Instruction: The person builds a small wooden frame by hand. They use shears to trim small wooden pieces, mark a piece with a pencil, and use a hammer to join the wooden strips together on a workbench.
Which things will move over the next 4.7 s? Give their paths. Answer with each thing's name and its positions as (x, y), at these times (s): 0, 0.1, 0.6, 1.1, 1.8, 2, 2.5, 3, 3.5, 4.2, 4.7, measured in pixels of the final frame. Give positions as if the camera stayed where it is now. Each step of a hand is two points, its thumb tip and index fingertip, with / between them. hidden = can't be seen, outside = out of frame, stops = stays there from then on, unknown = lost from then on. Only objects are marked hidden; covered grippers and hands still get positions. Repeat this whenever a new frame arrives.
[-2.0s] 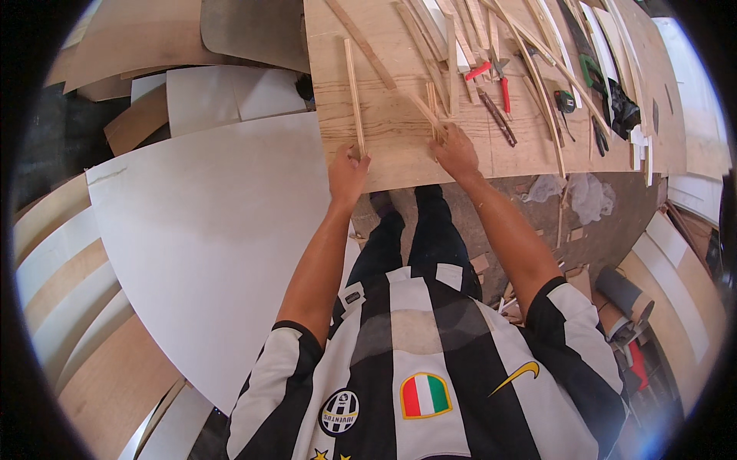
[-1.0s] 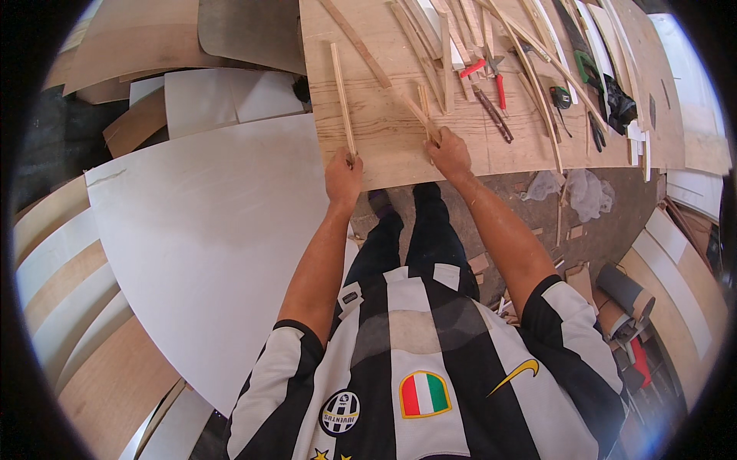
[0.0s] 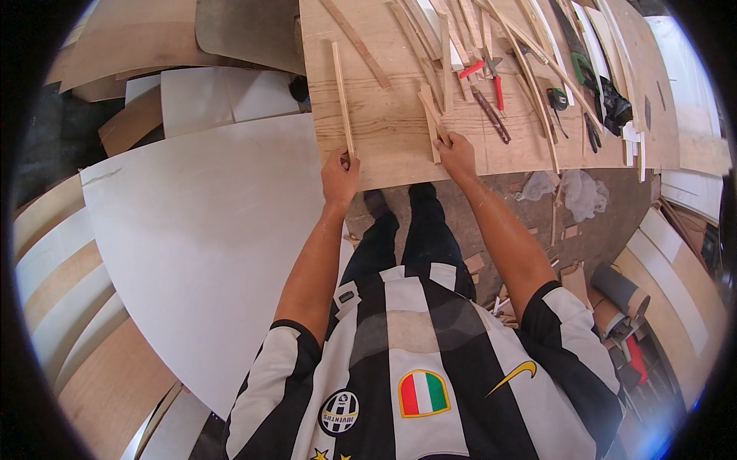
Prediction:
short wooden strip with a white face: (431, 123) (436, 123) (435, 122) (400, 116) (419, 114) (432, 112) (460, 115) (510, 199) (545, 275) (566, 321) (567, 319)
medium thin wooden strip: (442, 132) (448, 132) (448, 133) (427, 144) (421, 104) stops
dark brown metal file: (492, 115) (492, 115) (492, 115) (492, 115) (492, 115) (489, 114) (516, 119) (569, 226) (578, 316) (584, 340) (578, 344)
left hand: (356, 158)/(348, 152) (356, 158)/(348, 152) (357, 157)/(348, 153) (406, 128)/(409, 134) (423, 118)/(422, 120) (437, 116)/(433, 116) (456, 114)/(460, 118) (504, 197)/(505, 206) (542, 268)/(543, 278) (566, 321)/(555, 326) (567, 324)/(563, 314)
right hand: (434, 143)/(443, 140) (438, 141)/(446, 139) (435, 139)/(446, 142) (412, 140)/(417, 135) (498, 99)/(506, 94) (488, 117)/(496, 113) (500, 125)/(500, 110) (542, 221)/(542, 195) (561, 295)/(572, 283) (572, 326)/(584, 317) (570, 330)/(582, 320)

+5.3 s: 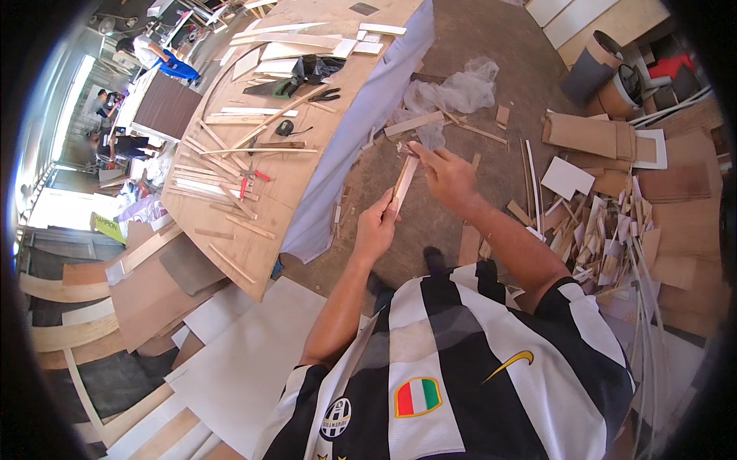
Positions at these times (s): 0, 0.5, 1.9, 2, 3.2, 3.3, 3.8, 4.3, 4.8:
short wooden strip with a white face: (400, 193) (392, 193) (362, 209) (363, 210) (363, 215) (358, 217) (360, 223) (353, 227) (305, 243)
dark brown metal file: (423, 159) (425, 147) (380, 151) (379, 157) (382, 151) (368, 180) (363, 178) (350, 180) (314, 202)
left hand: (393, 203)/(394, 188) (391, 213)/(387, 191) (347, 190)/(373, 201) (347, 190)/(372, 201) (348, 190)/(370, 207) (346, 190)/(364, 208) (345, 191)/(365, 208) (342, 205)/(363, 219) (285, 235)/(303, 227)
right hand: (425, 176)/(405, 156) (408, 160)/(408, 155) (387, 161)/(364, 145) (386, 161)/(364, 145) (388, 158)/(366, 145) (381, 167)/(356, 159) (378, 169)/(350, 158) (359, 181)/(337, 170) (320, 207)/(312, 195)

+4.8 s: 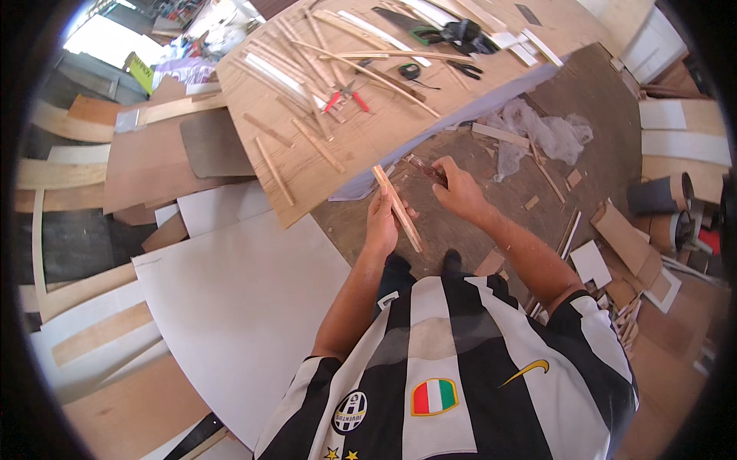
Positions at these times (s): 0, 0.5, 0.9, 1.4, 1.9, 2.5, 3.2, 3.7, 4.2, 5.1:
short wooden strip with a white face: (398, 208) (342, 191) (348, 165) (341, 144) (345, 148) (341, 154) (347, 153) (351, 145) (360, 143) (323, 145)
medium thin wooden strip: (318, 145) (318, 145) (318, 145) (318, 145) (318, 145) (318, 145) (318, 145) (318, 145) (311, 148) (270, 186)
dark brown metal file: (431, 172) (364, 160) (358, 142) (368, 92) stops
left hand: (381, 188)/(402, 190) (321, 179)/(334, 183) (328, 152)/(335, 156) (326, 132)/(330, 140) (316, 156)/(318, 161) (305, 209)/(297, 209) (301, 208)/(296, 208) (299, 202)/(291, 205) (310, 193)/(308, 196) (292, 202)/(289, 207)
right hand: (436, 182)/(434, 165) (367, 171)/(370, 159) (362, 150)/(371, 147) (361, 105)/(367, 94) (339, 150)/(344, 147) (339, 164)/(346, 158) (342, 163)/(352, 155) (347, 153)/(353, 143) (332, 176)/(337, 169) (326, 157)/(333, 152)

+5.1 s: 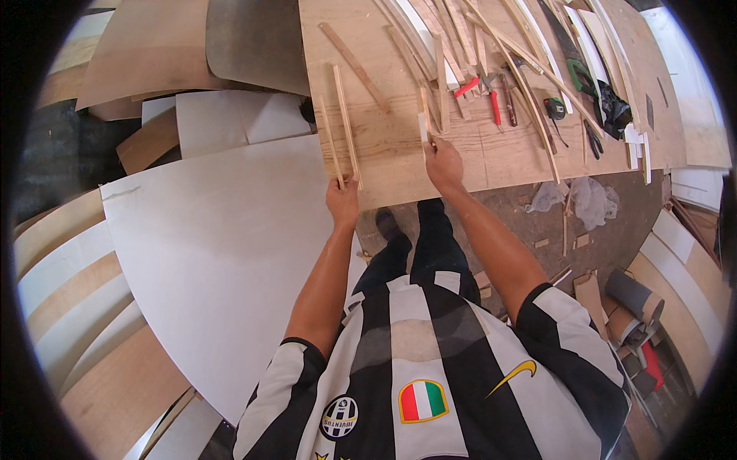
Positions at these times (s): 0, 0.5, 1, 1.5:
medium thin wooden strip: (332, 143) (335, 145) (333, 145) (317, 155)
left hand: (356, 177)/(346, 178) (358, 182)/(351, 183) (353, 173)/(351, 180) (335, 182)/(347, 184)
right hand: (425, 145)/(432, 141) (420, 162)/(434, 154) (421, 161)/(436, 153) (426, 160)/(437, 154)

